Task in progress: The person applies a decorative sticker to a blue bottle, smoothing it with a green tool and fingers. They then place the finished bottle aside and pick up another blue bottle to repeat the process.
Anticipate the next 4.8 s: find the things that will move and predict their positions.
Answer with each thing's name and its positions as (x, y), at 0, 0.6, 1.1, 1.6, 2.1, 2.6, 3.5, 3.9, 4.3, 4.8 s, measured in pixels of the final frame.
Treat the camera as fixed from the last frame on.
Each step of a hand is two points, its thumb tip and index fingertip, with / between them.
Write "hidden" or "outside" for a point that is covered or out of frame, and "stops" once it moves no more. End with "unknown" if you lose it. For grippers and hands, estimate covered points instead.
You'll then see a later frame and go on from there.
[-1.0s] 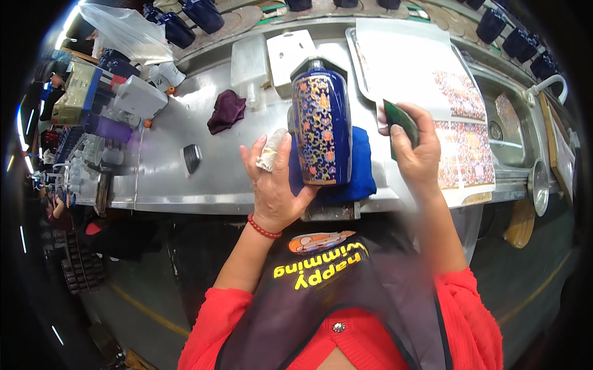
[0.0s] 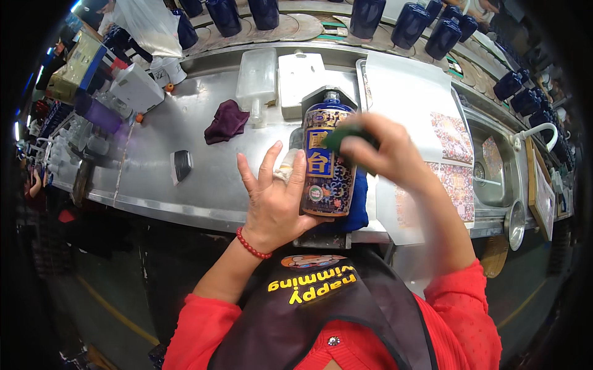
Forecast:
green squeegee card: (347, 139) (368, 117) (336, 127) (338, 200) (338, 161) (357, 203) (357, 186) (356, 165) (369, 148) (363, 161)
left hand: (331, 213)/(298, 153) (331, 220)/(298, 155) (333, 217)/(299, 155) (336, 221)/(297, 155) (330, 223)/(299, 157) (326, 220)/(302, 156) (327, 217)/(303, 155) (329, 224)/(300, 154) (323, 224)/(284, 156) (326, 228)/(333, 164)
right hand: (346, 156)/(344, 142) (349, 182)/(340, 175) (335, 159)/(335, 150) (340, 182)/(334, 174) (358, 169)/(351, 156) (360, 224)/(352, 211) (363, 179)/(363, 166) (362, 151)/(365, 132) (366, 134)/(362, 120) (365, 149)/(362, 134)

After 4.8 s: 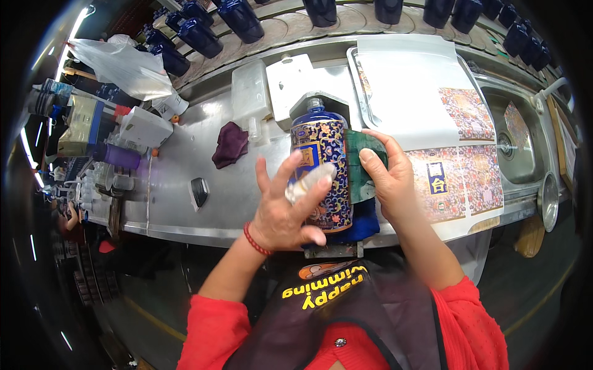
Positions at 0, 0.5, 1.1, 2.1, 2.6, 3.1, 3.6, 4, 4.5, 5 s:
green squeegee card: (364, 165) (376, 158) (366, 160) (337, 199) (352, 164) (355, 150) (358, 148) (352, 149) (367, 163) (355, 174)
left hand: (328, 243)/(328, 177) (332, 154)/(346, 115) (342, 240)/(334, 197) (342, 230)/(297, 170) (345, 225)/(292, 165) (347, 227)/(294, 166) (355, 223)/(303, 164) (353, 220)/(302, 163) (351, 224)/(311, 166) (350, 224)/(313, 168)
right hand: (363, 152)/(360, 134) (375, 145)/(373, 129) (368, 149)/(362, 135) (347, 183)/(338, 169) (349, 153)/(350, 131) (351, 136)/(347, 105) (353, 132)/(345, 104) (348, 131)/(339, 103) (362, 151)/(356, 121) (353, 161)/(346, 128)

